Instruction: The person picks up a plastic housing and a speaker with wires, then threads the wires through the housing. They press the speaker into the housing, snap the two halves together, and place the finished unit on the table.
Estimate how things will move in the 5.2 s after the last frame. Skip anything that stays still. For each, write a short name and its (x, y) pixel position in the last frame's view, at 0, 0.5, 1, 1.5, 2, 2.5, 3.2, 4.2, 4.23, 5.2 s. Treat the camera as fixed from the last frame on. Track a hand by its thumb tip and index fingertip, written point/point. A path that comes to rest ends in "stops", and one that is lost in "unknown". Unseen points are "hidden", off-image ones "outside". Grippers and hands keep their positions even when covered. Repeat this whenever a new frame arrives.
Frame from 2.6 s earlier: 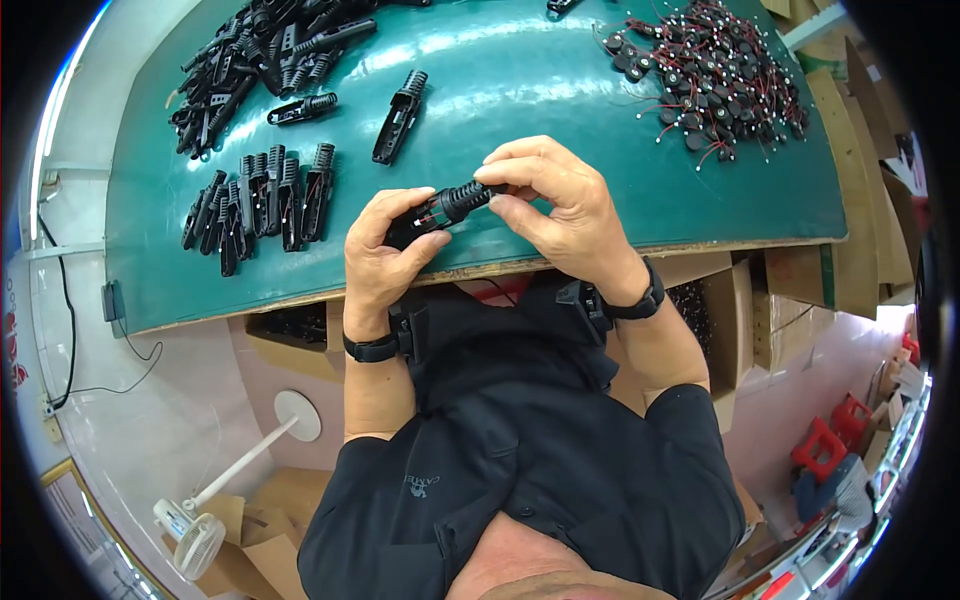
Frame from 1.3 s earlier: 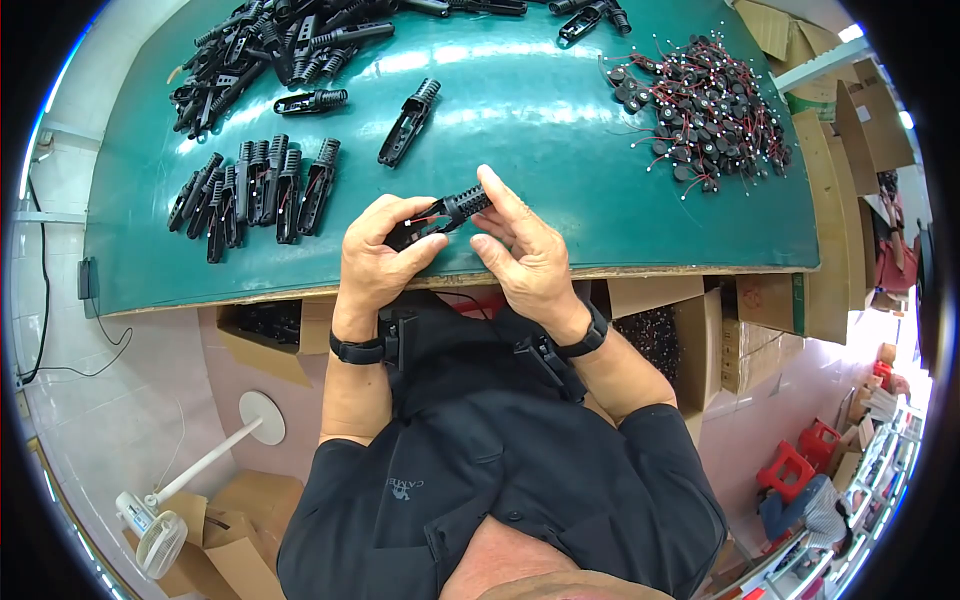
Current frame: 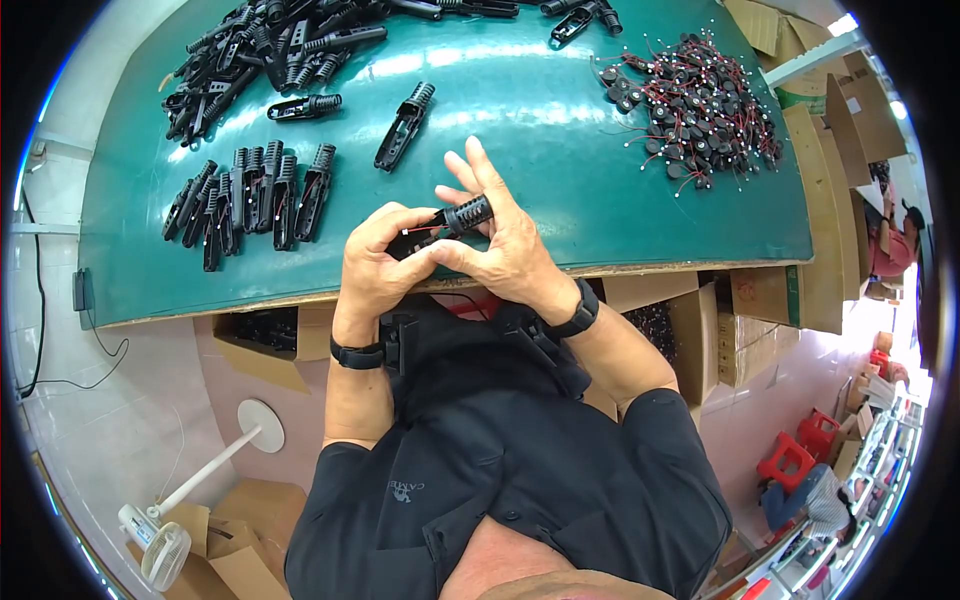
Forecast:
black ribbed plastic housing: (441, 225) (442, 226) (442, 222) (440, 223) (340, 193) (339, 192) (330, 207) stops
black ribbed plastic housing: (305, 106) (305, 106) (305, 106) (305, 106) (305, 106) (303, 108) (479, 216) (426, 202) (424, 202) (413, 224)
small round black speaker with red wires: hidden hidden hidden hidden hidden hidden hidden (615, 111) (611, 112) (540, 212)
left hand: (443, 251)/(434, 213) (446, 250)/(435, 214) (444, 247)/(434, 215) (445, 247)/(435, 215) (342, 215)/(316, 195) (346, 216)/(315, 190) (468, 243)/(458, 202) (442, 225)/(421, 193) (439, 224)/(418, 193) (439, 241)/(420, 191)
right hand: (432, 258)/(475, 141) (435, 259)/(480, 137) (445, 248)/(479, 137) (443, 245)/(462, 152) (413, 212)/(402, 148) (318, 120)/(325, 101) (513, 218)/(504, 183) (609, 113)/(598, 98) (607, 117)/(594, 102) (554, 212)/(527, 192)

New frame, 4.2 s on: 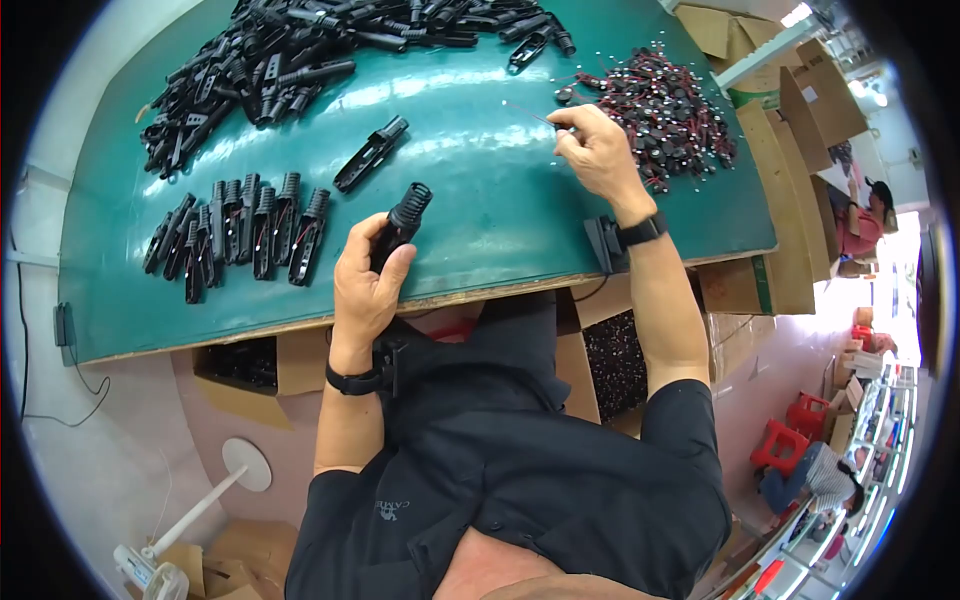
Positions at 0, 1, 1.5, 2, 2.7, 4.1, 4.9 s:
black ribbed plastic housing: (398, 226) (394, 246) (397, 249) (406, 247) (419, 248) (416, 242) (408, 247)
small round black speaker with red wires: (567, 130) (505, 224) (485, 227) (468, 231) (469, 224) (458, 212) (446, 219)
left hand: (413, 246)/(392, 218) (414, 261)/(394, 216) (415, 263)/(397, 221) (418, 267)/(401, 224) (427, 272)/(413, 228) (420, 269)/(408, 233) (413, 271)/(401, 237)
right hand: (563, 136)/(551, 122) (519, 224)/(493, 206) (492, 236)/(476, 221) (483, 234)/(466, 216) (475, 228)/(461, 213) (458, 238)/(451, 198) (447, 263)/(448, 204)

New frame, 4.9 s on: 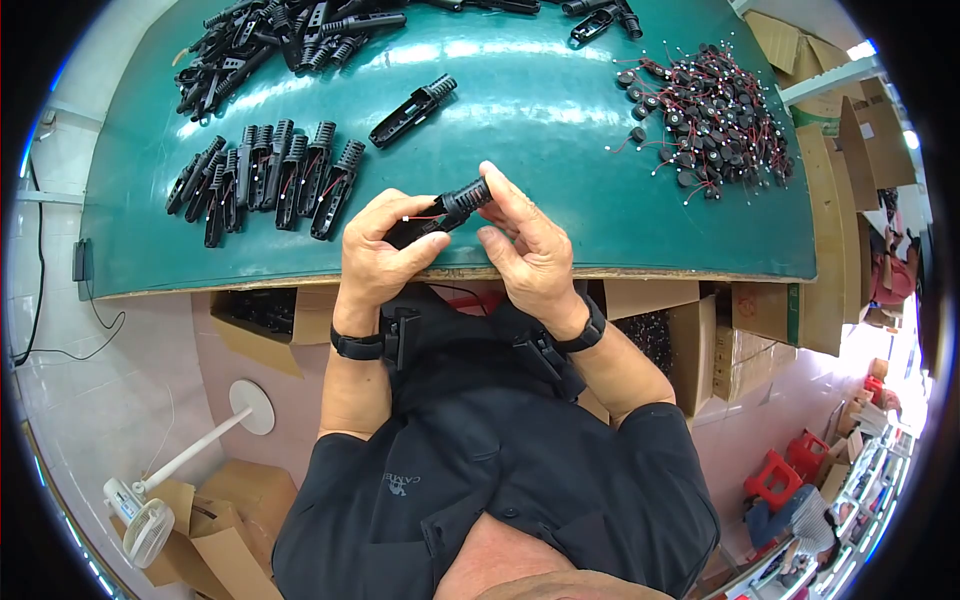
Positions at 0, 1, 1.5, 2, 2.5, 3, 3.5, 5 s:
black ribbed plastic housing: (441, 213) (455, 221) (445, 217) (422, 206) (355, 177) stops
black ribbed plastic housing: (413, 111) (413, 111) (413, 111) (413, 111) (418, 106) (481, 182) (464, 195) (415, 217)
small round black speaker with red wires: (638, 135) (638, 135) (638, 135) (638, 135) (638, 135) (638, 135) (637, 138) (543, 210)
left hand: (443, 239)/(435, 201) (455, 244)/(447, 209) (448, 243)/(441, 207) (424, 233)/(407, 202) (365, 198)/(335, 173) (444, 210)/(432, 168) (460, 223)/(450, 185) (441, 238)/(419, 189)
right hand: (481, 236)/(490, 173) (441, 260)/(483, 131) (438, 256)/(477, 136) (447, 218)/(454, 139) (435, 117)/(421, 88) (490, 198)/(489, 152) (636, 140)/(640, 120) (553, 224)/(543, 203)

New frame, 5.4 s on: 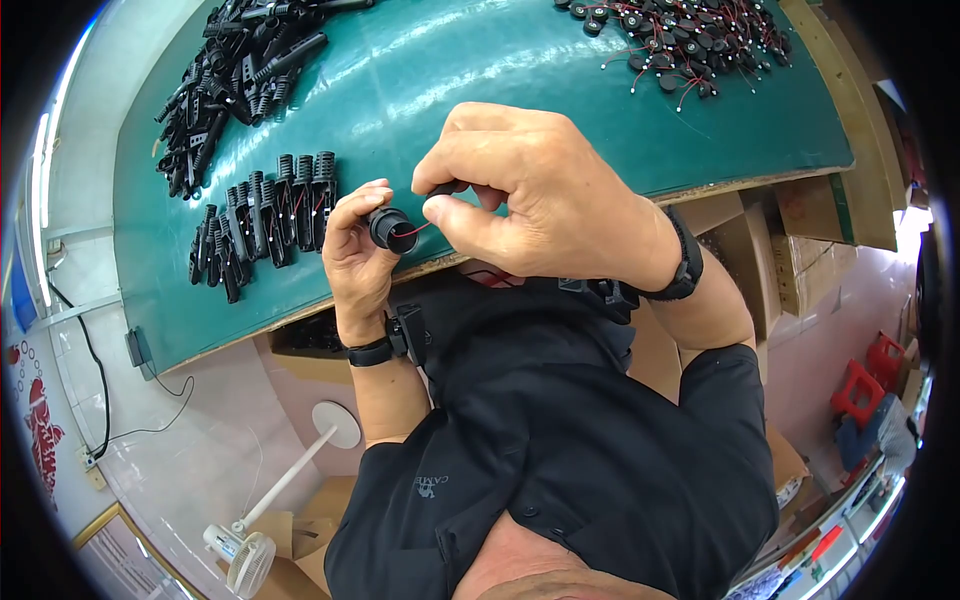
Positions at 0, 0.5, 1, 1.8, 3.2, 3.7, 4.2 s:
black ribbed plastic housing: (387, 228) (396, 226) (414, 209) stops
left hand: (411, 240)/(376, 199) (416, 242)/(382, 199) (420, 239)/(389, 199) (421, 236)/(391, 198) (419, 231)/(394, 201) stops
right hand: (445, 200)/(433, 187) (440, 201)/(423, 186) (462, 192)/(428, 170) (453, 188)/(430, 154) (399, 245)/(415, 115) (400, 244)/(413, 115) (388, 235)/(404, 106)

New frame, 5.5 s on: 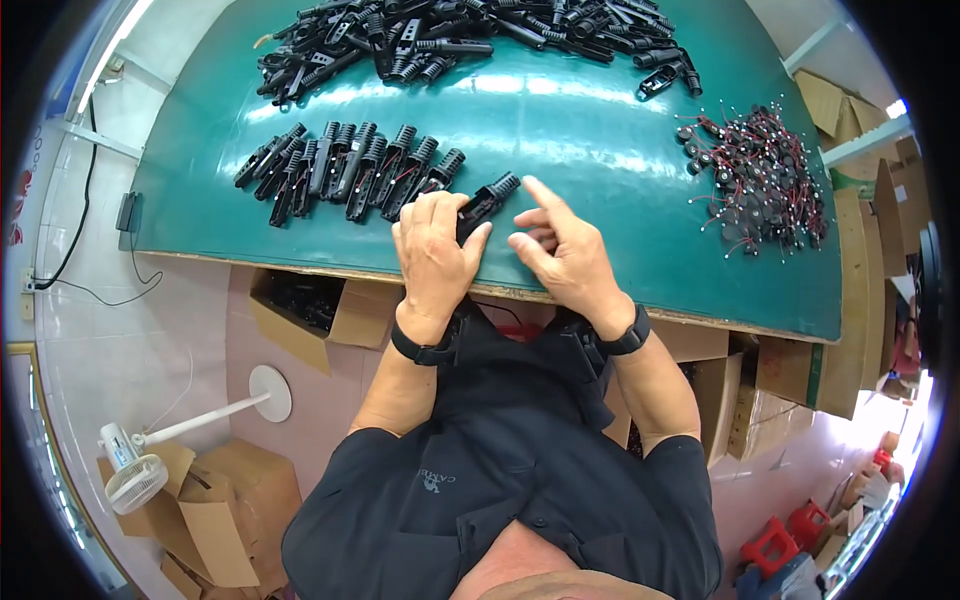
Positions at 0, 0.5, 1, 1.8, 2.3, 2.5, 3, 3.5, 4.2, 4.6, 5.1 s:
black ribbed plastic housing: (485, 204) (452, 180) (424, 168) (435, 172) stops
black ribbed plastic housing: (454, 48) (454, 48) (454, 48) (465, 48) (535, 193) (541, 220) (518, 219) (493, 224) (492, 226) (493, 218) (494, 219)
small round black speaker with red wires: hidden hidden hidden hidden hidden hidden hidden hidden (697, 169) (709, 185) (711, 206)
left hand: (484, 230)/(465, 194) (444, 227)/(422, 196) (416, 215)/(393, 190) (430, 234)/(416, 200) (512, 242)/(492, 198) (529, 240)/(499, 183) (528, 242)/(513, 198) (490, 225)/(491, 188) (491, 229)/(486, 190) (506, 234)/(490, 196) (511, 230)/(498, 195)
right hand: (514, 240)/(534, 177) (463, 233)/(447, 179) (435, 211)/(419, 162) (472, 68)/(469, 39) (544, 196)/(530, 181) (555, 221)/(538, 210) (534, 255)/(539, 217) (691, 168)/(697, 154) (690, 170)/(696, 166) (714, 175)/(704, 175) (725, 186)/(721, 179)

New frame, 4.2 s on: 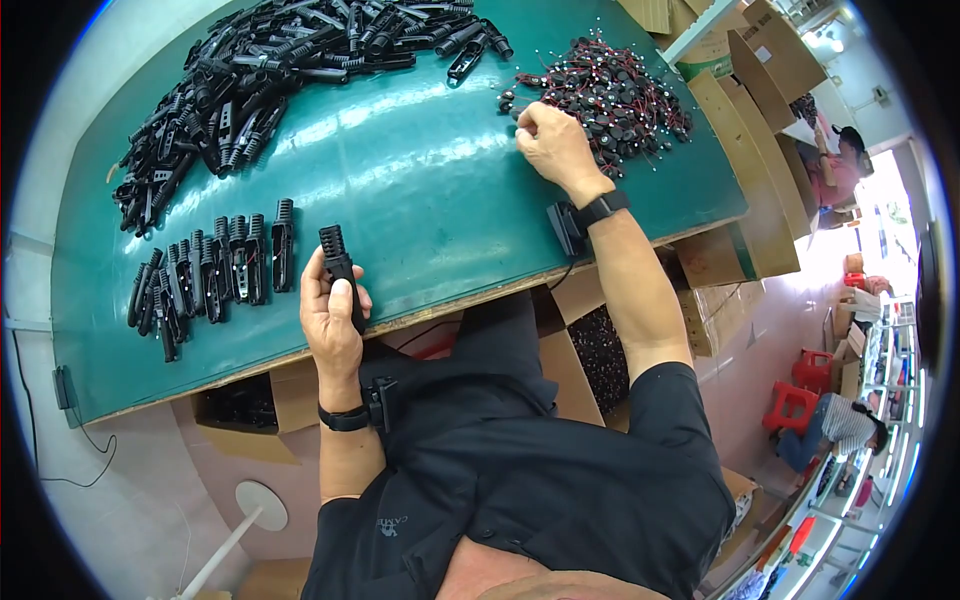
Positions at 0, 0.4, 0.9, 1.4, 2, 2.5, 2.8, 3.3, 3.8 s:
black ribbed plastic housing: (342, 276) (341, 267) (341, 268) (344, 270) (359, 275) (351, 286) (352, 294) (358, 297) hidden
small round black speaker with red wires: (525, 126) (540, 136) (553, 154) (543, 141) (462, 205) hidden hidden hidden hidden
left hand: (340, 280)/(325, 244) (356, 278)/(332, 248) (358, 272)/(337, 244) (369, 276)/(341, 247) (376, 291)/(353, 254) (372, 301)/(338, 270) (376, 305)/(338, 274) (381, 310)/(343, 278) unknown
right hand: (518, 131)/(524, 124) (540, 125)/(531, 129) (559, 129)/(553, 124) (536, 152)/(532, 136) (456, 220)/(447, 186) (442, 289)/(431, 277) (440, 341)/(425, 333) (435, 352)/(415, 340) (418, 351)/(402, 333)

